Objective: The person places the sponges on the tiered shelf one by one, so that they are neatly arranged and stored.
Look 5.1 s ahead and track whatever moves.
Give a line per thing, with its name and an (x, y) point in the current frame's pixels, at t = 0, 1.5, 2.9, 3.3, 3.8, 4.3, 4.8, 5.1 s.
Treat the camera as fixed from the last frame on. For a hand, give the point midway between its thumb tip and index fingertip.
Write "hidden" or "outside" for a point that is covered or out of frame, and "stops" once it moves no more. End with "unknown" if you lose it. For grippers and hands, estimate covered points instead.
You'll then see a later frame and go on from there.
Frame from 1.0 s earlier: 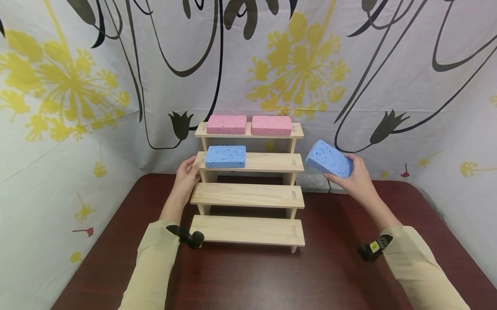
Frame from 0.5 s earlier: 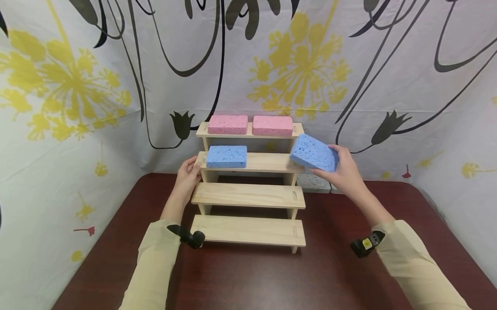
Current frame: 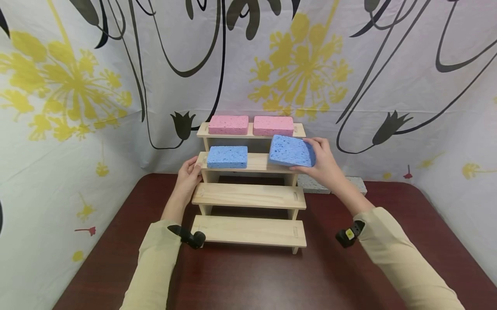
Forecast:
blue sponge: (292, 152) (273, 158) stops
gray sponge: (351, 185) (351, 185) (351, 185) (346, 190) (349, 191) (349, 185) (346, 178) (339, 175)
right hand: (304, 155) (309, 165) (345, 186) (349, 191) (353, 192) (353, 186) (351, 180) (345, 176)

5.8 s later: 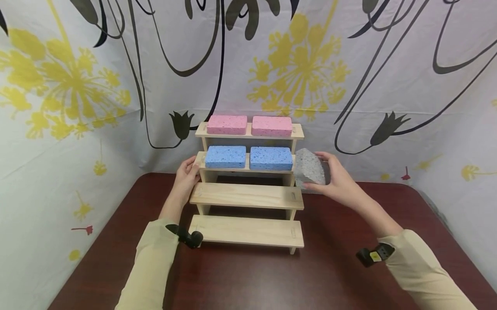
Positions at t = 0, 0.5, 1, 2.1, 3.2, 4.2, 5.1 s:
gray sponge: (311, 169) (277, 170) (244, 185) (225, 190) stops
right hand: (315, 169) (281, 173) (247, 184) (230, 191) (302, 184) (310, 186) (318, 190)

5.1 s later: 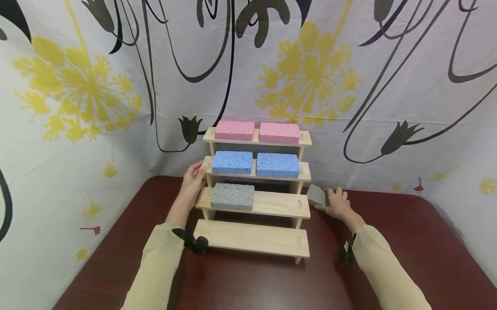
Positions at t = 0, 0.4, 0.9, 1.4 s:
gray sponge: (318, 195) (328, 198) (334, 198) hidden
right hand: (325, 198) (336, 201) (342, 201) unknown

